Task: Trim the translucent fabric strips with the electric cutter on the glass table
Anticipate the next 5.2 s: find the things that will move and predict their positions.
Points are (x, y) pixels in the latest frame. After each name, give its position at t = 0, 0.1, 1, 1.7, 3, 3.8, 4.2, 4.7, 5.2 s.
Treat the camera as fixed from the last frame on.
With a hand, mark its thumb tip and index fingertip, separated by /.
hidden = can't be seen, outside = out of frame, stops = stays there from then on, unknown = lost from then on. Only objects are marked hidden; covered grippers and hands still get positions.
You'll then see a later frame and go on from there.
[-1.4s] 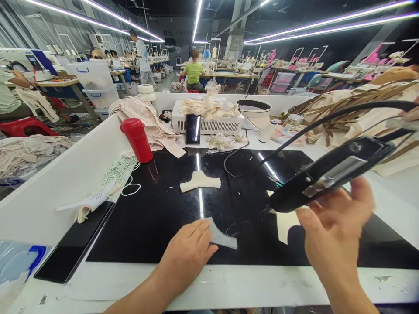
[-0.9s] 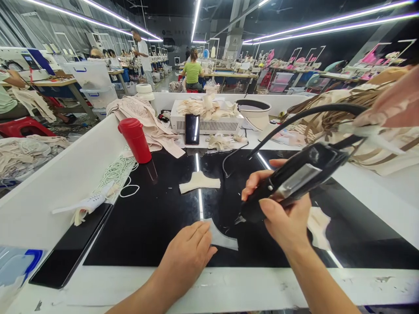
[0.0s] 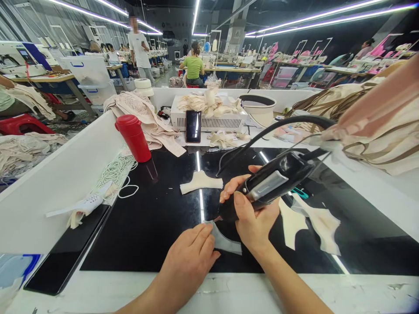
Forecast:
black electric cutter: (272, 183) (272, 183) (256, 183) (336, 214) (363, 236) (349, 229) (349, 230) (361, 241) (357, 239)
left hand: (217, 248)/(214, 241) (217, 249)/(214, 241) (218, 249)/(215, 238) (218, 254)/(219, 239) (236, 254)/(238, 249) (232, 254)/(237, 249) (227, 258)/(234, 256) (224, 261)/(235, 255) (205, 261)/(210, 243)
right hand: (233, 190)/(251, 169) (235, 192)/(250, 170) (222, 189)/(239, 168) (283, 221)/(301, 193) (294, 241)/(315, 206) (291, 232)/(311, 203) (290, 237)/(313, 207) (298, 245)/(317, 213) (295, 244)/(315, 212)

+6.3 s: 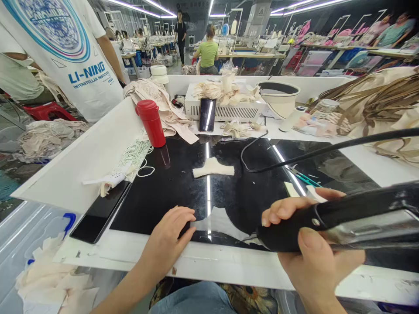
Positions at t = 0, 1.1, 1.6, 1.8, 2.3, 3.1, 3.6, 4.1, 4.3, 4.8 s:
black electric cutter: (347, 224) (333, 226) (272, 183) (246, 179) (242, 181) (253, 188) (320, 204) (309, 191) (297, 186) (279, 173)
left hand: (192, 226)/(196, 221) (189, 234)/(196, 224) (190, 235)/(198, 225) (192, 235)/(198, 224) (192, 235)/(198, 225) (185, 231)/(195, 223) (193, 236)/(200, 234) (202, 241)/(215, 216) (204, 242)/(218, 214) (211, 234)/(222, 207)
right hand: (296, 221)/(319, 191) (295, 222)/(318, 192) (229, 194)/(248, 168) (211, 191)/(227, 167) (208, 192)/(223, 169) (215, 204)/(232, 174) (271, 211)/(289, 184) (261, 202)/(278, 176) (250, 198)/(267, 172) (244, 182)/(261, 160)

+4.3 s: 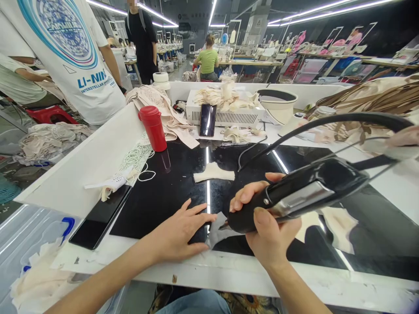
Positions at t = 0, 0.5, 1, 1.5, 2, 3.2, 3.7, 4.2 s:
black electric cutter: (298, 194) (280, 180) (292, 183) (292, 181) (278, 178) (280, 194) (277, 200) (299, 183)
translucent T-shaped fabric strip: (219, 229) (221, 222) (222, 220) (226, 219) (226, 220) (218, 221) (215, 225) (221, 213)
left hand: (205, 249)/(219, 220) (213, 240)/(223, 213) (214, 243)/(224, 209) (214, 242)/(228, 228) (215, 243)/(226, 227) (214, 244)/(224, 210) (214, 247)/(228, 209) (206, 232)/(208, 227)
right hand: (252, 205)/(268, 178) (246, 188)/(262, 167) (258, 191)/(274, 172) (256, 187)/(273, 169) (246, 183)/(261, 167) (243, 203)/(257, 179) (239, 212)/(253, 184) (256, 194)/(282, 170)

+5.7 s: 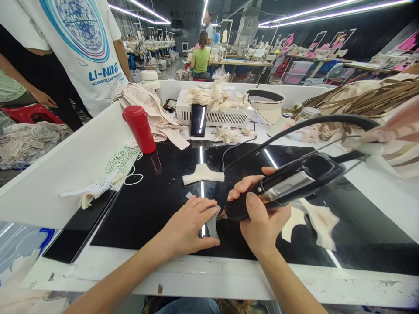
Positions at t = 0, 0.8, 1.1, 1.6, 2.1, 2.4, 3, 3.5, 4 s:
black electric cutter: (285, 185) (293, 204) (300, 203) (312, 195) (295, 201) (301, 204) (298, 215) (333, 202) (314, 197)
translucent T-shaped fabric strip: (211, 221) (212, 223) (216, 218) (221, 223) (219, 224) (221, 222) (219, 224) (225, 223) hidden
left hand: (218, 245)/(223, 211) (218, 245)/(225, 212) (213, 232)/(218, 213) (214, 230)/(221, 229) (213, 236)/(221, 228) (211, 249)/(224, 230) (214, 259)/(225, 231) (217, 254)/(221, 235) unknown
right hand: (243, 190)/(264, 171) (250, 212)/(267, 190) (258, 208)/(275, 188) (266, 198)/(284, 178) (252, 204)/(272, 183) (258, 208)/(277, 185) (252, 223)/(269, 195) (277, 203)/(301, 183) (273, 197)/(295, 180)

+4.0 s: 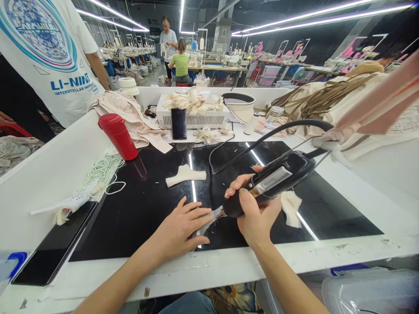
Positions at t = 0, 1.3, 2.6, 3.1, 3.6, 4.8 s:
black electric cutter: (268, 183) (271, 179) (270, 177) (278, 175) (272, 175) (286, 163)
right hand: (239, 187)/(255, 170) (244, 180)/(259, 167) (242, 179)/(259, 165) (248, 178)/(267, 162) (244, 179)/(261, 164) (210, 212)/(200, 205)

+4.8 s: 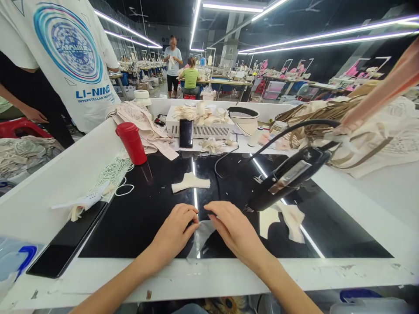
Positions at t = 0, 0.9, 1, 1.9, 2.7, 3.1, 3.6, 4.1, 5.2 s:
translucent T-shaped fabric strip: (203, 232) (189, 181) stops
translucent T-shaped fabric strip: (268, 218) (268, 218) (268, 218) (268, 218) (268, 218) (268, 218) (268, 212) (269, 214) (298, 190)
left hand: (197, 223)/(198, 228) (185, 179)/(185, 179) (185, 179)/(185, 181) (185, 181)/(186, 182) (244, 236)/(248, 238) (247, 234)/(249, 234) (246, 236)/(253, 227) (251, 240)/(259, 228) (251, 238)/(258, 228)
right hand: (214, 219)/(204, 212) (195, 176)/(193, 180) (195, 176)/(193, 179) (201, 215)/(196, 218) (263, 225)/(259, 230) (263, 225)/(260, 231) (268, 225)/(263, 231) (270, 225)/(265, 232) (350, 187)/(324, 191)

